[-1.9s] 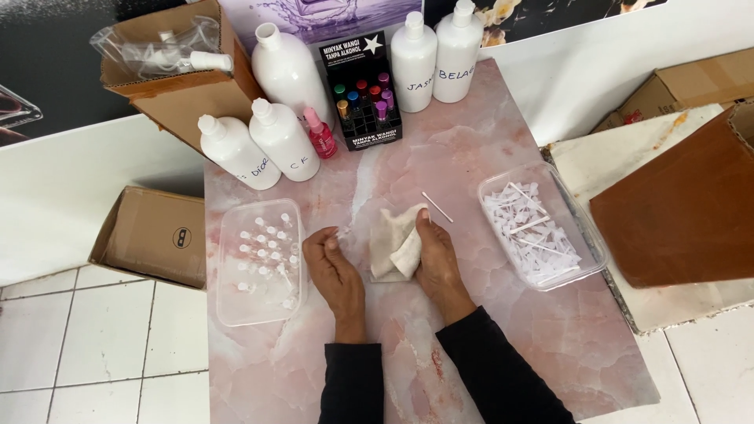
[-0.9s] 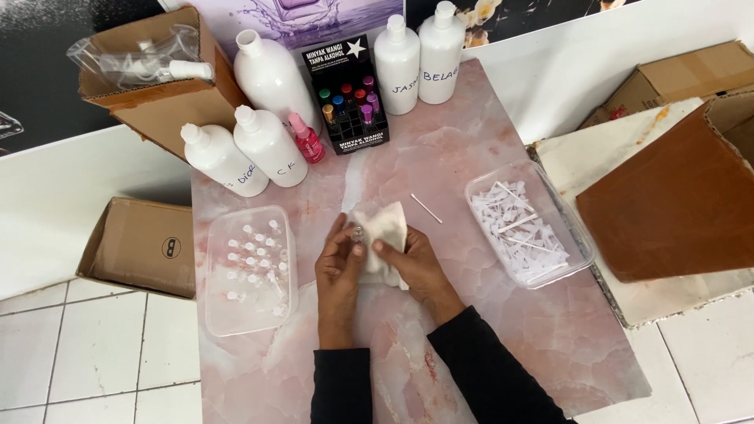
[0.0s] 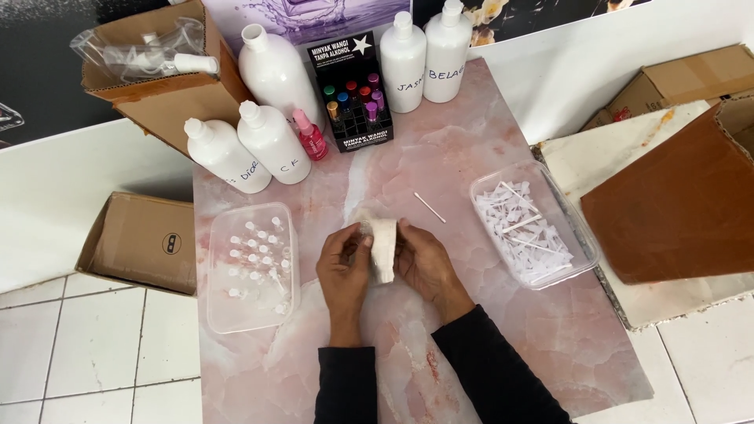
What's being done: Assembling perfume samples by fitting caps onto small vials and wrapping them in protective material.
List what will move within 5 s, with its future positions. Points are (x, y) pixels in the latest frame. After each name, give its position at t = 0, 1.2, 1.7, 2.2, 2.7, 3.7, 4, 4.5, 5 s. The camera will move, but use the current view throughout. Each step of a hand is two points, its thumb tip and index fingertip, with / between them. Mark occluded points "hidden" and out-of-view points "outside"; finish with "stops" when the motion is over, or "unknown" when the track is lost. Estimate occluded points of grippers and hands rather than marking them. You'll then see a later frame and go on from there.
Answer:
cream cloth: (381, 245) (362, 235) (369, 239) (366, 235) (360, 232) (361, 245) stops
left hand: (370, 239)/(357, 224) (375, 249)/(365, 232) (369, 246)/(359, 233) (372, 252)/(363, 237) (380, 245)/(369, 233) (371, 243)/(357, 229) (364, 248)/(353, 227) (362, 257)/(351, 233) (363, 276)/(354, 256)
right hand: (401, 219)/(381, 225) (367, 239)/(366, 244) (386, 227)/(369, 243) (384, 236)/(377, 236) (381, 234)/(370, 235) (374, 239)/(362, 221) (365, 242)/(356, 228) (365, 249)/(362, 225) (375, 262)/(381, 235)

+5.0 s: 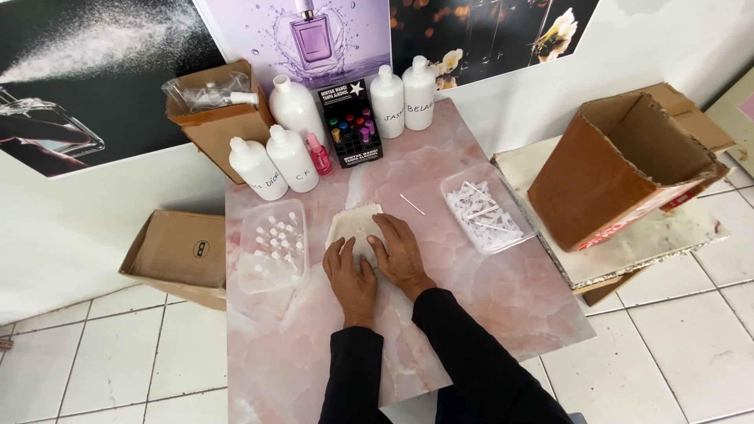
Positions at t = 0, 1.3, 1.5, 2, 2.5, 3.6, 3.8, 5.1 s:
small clear vial: hidden hidden hidden hidden hidden (357, 216) (359, 225) (356, 237)
small white vial cap: hidden hidden hidden hidden (467, 184) (358, 212) (356, 212) (355, 222)
left hand: (361, 257)/(353, 239) (435, 262)/(439, 256) (476, 223)/(479, 219) (474, 213)/(476, 208) (428, 220)/(429, 214) (357, 223)/(358, 219) (348, 223)/(353, 216) (369, 236)/(359, 229)
right hand: (369, 234)/(373, 215) (457, 254)/(451, 249) (490, 216)/(482, 212) (481, 214)/(473, 210) (472, 189)/(469, 177) (356, 214)/(352, 206) (359, 213)/(355, 211) (359, 223)/(352, 221)

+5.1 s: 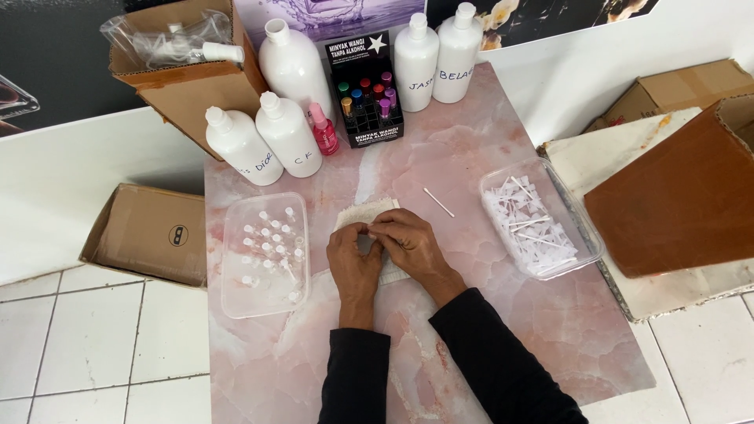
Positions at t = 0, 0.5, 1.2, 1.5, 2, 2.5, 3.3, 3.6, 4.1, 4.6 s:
small clear vial: (366, 240) (366, 240) (373, 231) (377, 232) (374, 233) (374, 233) (370, 220) (331, 233) (263, 280) (265, 285)
small white vial cap: (369, 228) (368, 229) (369, 228) (369, 227) (370, 225) (371, 227) (367, 213) (324, 228) (255, 277) hidden
left hand: (381, 237)/(370, 229) (380, 237)/(372, 229) (384, 237)/(364, 218) (378, 232)/(368, 222) (367, 231)/(368, 218) (367, 229)/(370, 222) (356, 235)/(352, 217) (252, 270)/(247, 258) (232, 293)/(228, 285) (238, 297)/(236, 289)
right hand: (374, 229)/(366, 228) (376, 230)/(367, 231) (389, 224)/(377, 219) (385, 229)/(375, 225) (372, 244)/(371, 224) (373, 242)/(373, 227) (371, 231)/(374, 208) (323, 251)/(320, 227) (263, 295)/(252, 279) (278, 296)/(272, 289)

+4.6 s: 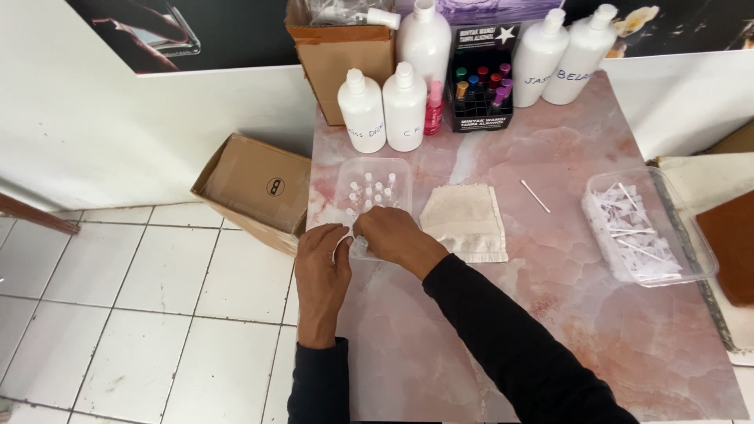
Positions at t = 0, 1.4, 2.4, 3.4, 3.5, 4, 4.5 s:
small clear vial: hidden hidden hidden hidden hidden outside (684, 189)
left hand: (348, 239)/(348, 231) outside outside outside outside outside (701, 197)/(690, 175)
right hand: (372, 250)/(367, 243) outside outside outside outside outside (670, 207)/(684, 176)

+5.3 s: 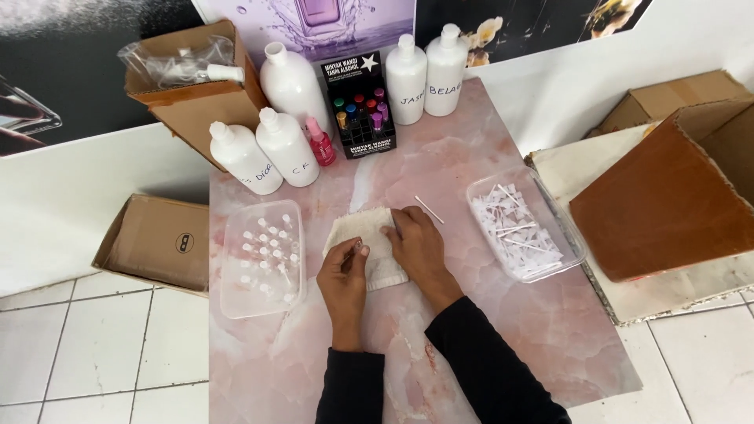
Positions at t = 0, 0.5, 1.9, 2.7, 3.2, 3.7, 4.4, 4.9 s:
small clear vial: (358, 246) (358, 245) (351, 249) (369, 244) (355, 244) (344, 238) (357, 238) (360, 237)
left hand: (365, 247)/(360, 239) (368, 245)/(360, 233) (358, 249)/(347, 238) (375, 245)/(370, 235) (362, 243)/(356, 221) (354, 238)/(344, 224) (359, 241)/(356, 239) (362, 240)/(362, 233)
right hand: (385, 228)/(392, 215) (383, 231)/(383, 222) (396, 235)/(386, 237) (377, 232)/(373, 229) (372, 240)/(366, 231) (363, 251)/(364, 236) (371, 240)/(364, 229) (372, 249)/(362, 235)

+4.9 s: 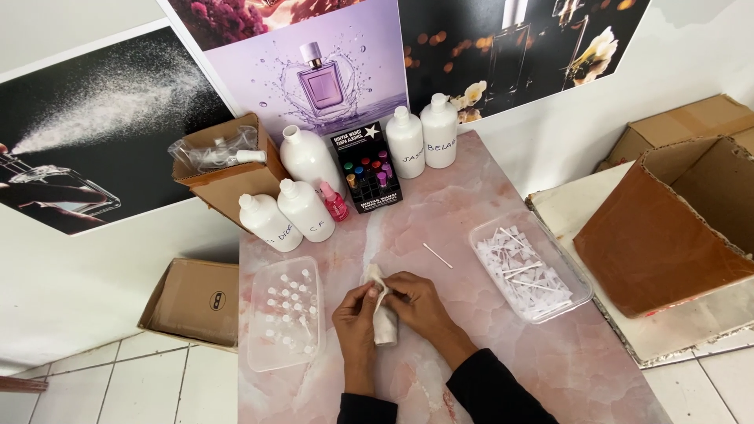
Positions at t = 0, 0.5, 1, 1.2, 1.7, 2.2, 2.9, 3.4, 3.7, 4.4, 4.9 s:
cream cloth: (382, 306) (382, 302) (383, 301) (392, 306) (384, 314) (382, 312) (383, 309) (380, 293) (389, 301) (391, 299) (398, 302)
small clear vial: (373, 286) (376, 284) (373, 287) (365, 289) (357, 293) (368, 301) (378, 294) (377, 288) (378, 288) (378, 289) (386, 300)
left hand: (375, 289)/(375, 282) (379, 291)/(375, 278) (379, 293)/(366, 284) (373, 292)/(361, 277) (365, 289)/(347, 278) (381, 292)/(378, 286) (384, 297)/(382, 289) (379, 293)/(376, 281) (378, 292)/(377, 279) (381, 294)/(380, 283) (399, 304)/(389, 286)
right hand: (385, 297)/(374, 284) (385, 292)/(376, 282) (386, 287)/(380, 278) (390, 281)/(388, 280) (384, 296)/(381, 298) (381, 295)/(379, 277) (387, 292)/(381, 287) (391, 294)/(383, 284) (387, 293)/(396, 290) (391, 291)/(385, 288) (392, 283)/(390, 290)

